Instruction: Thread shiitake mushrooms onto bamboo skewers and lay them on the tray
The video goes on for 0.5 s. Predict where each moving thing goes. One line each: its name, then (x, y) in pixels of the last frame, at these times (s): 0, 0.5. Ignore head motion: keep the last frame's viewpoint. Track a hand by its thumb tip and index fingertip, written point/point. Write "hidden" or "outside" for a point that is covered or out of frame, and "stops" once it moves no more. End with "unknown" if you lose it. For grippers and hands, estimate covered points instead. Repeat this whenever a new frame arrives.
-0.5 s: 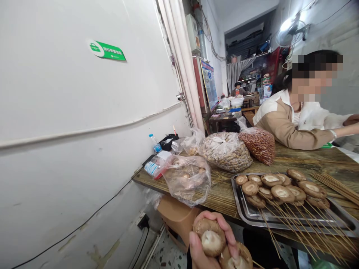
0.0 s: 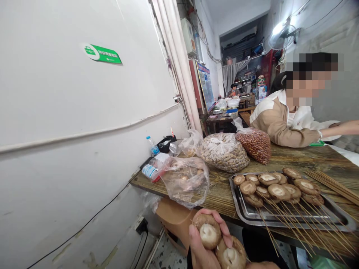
skewer with two shiitake mushrooms: (220, 244) (205, 214)
left hand: (192, 223)/(210, 216) (182, 201)/(195, 192)

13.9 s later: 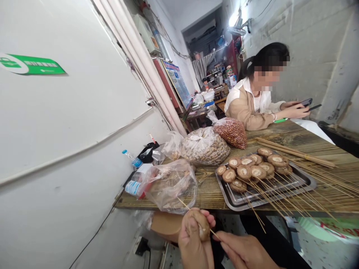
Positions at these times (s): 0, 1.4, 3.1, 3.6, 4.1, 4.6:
large shiitake mushroom: (199, 225) (209, 221) (212, 220) (207, 238) (208, 239) (210, 237)
small shiitake mushroom: hidden hidden (163, 182) (173, 205) (176, 206) (179, 207)
bamboo skewer: hidden (219, 229) (222, 225) (219, 242) (220, 243) (222, 242)
left hand: (190, 218)/(193, 212) (200, 208)/(206, 206) (167, 181)/(166, 178) (173, 203)/(176, 198) (175, 202)/(178, 200) (180, 205)/(183, 203)

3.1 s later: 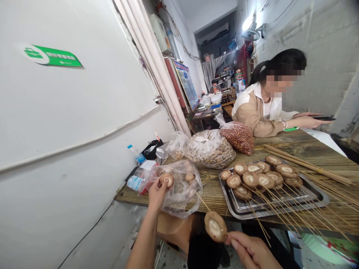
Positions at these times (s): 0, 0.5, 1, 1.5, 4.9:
large shiitake mushroom: (215, 226) (209, 245) (210, 245) (212, 244) (183, 221)
small shiitake mushroom: (166, 181) (175, 205) (178, 207) (182, 209) (170, 208)
bamboo skewer: (225, 232) (221, 251) (223, 252) (225, 251) (208, 251)
left hand: (170, 180)/(170, 177) (175, 203)/(179, 198) (178, 203)/(181, 201) (183, 207)/(186, 205) (165, 210)/(176, 201)
right hand: (233, 242)/(227, 250) (227, 258)/outside (226, 257)/outside (229, 258)/outside outside

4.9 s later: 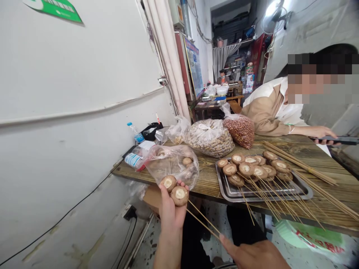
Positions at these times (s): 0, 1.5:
right hand: (241, 253)/(223, 239) (237, 247)/(219, 231)

